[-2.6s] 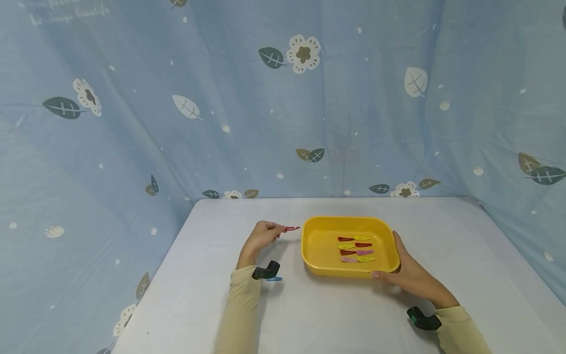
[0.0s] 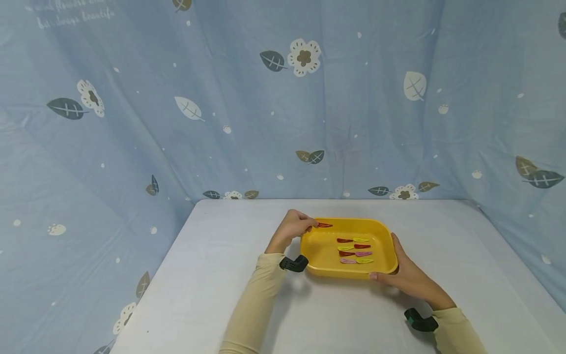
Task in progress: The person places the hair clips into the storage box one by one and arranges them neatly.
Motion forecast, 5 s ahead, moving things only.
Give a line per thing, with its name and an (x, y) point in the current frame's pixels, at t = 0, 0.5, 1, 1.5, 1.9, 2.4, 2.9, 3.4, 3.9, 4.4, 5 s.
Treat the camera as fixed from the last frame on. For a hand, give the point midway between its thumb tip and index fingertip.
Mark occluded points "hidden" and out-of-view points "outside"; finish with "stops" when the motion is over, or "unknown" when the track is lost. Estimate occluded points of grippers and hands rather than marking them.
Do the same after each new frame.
red hair clip: (324, 225) (328, 228) (330, 232) (330, 237) (329, 239) stops
left hand: (315, 228) (320, 232) (322, 235) (323, 237) (322, 237) (323, 236) (324, 237) (324, 238) (323, 239) (319, 226) (281, 222)

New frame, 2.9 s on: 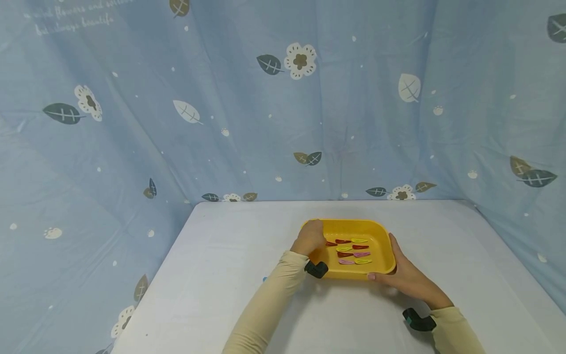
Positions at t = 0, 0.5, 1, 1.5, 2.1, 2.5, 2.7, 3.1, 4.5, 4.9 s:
left hand: (322, 239) (322, 239) (322, 241) (317, 227) (279, 224) (261, 241) (259, 254) (258, 270) (264, 281) (266, 282)

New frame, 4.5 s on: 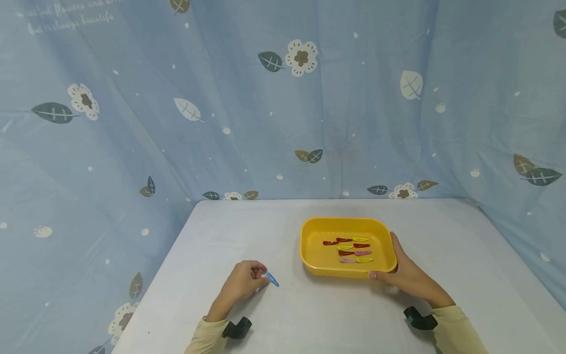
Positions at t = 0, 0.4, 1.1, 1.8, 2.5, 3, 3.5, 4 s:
blue hair clip: (272, 279) (272, 279) (275, 278) (280, 276) (290, 261) (296, 248) (304, 238) (312, 231)
left hand: (265, 280) (267, 281) (265, 284) (270, 279) (278, 267) (286, 254) (294, 243) (303, 236)

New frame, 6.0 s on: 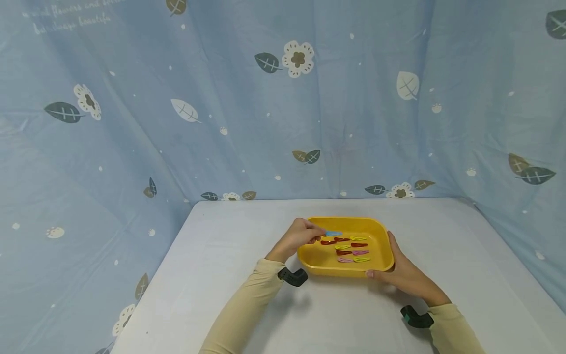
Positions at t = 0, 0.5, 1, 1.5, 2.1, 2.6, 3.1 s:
blue hair clip: (333, 234) (334, 242) (332, 250) (330, 253) (331, 256) stops
left hand: (324, 236) (325, 244) (323, 248) (323, 251) (322, 253) stops

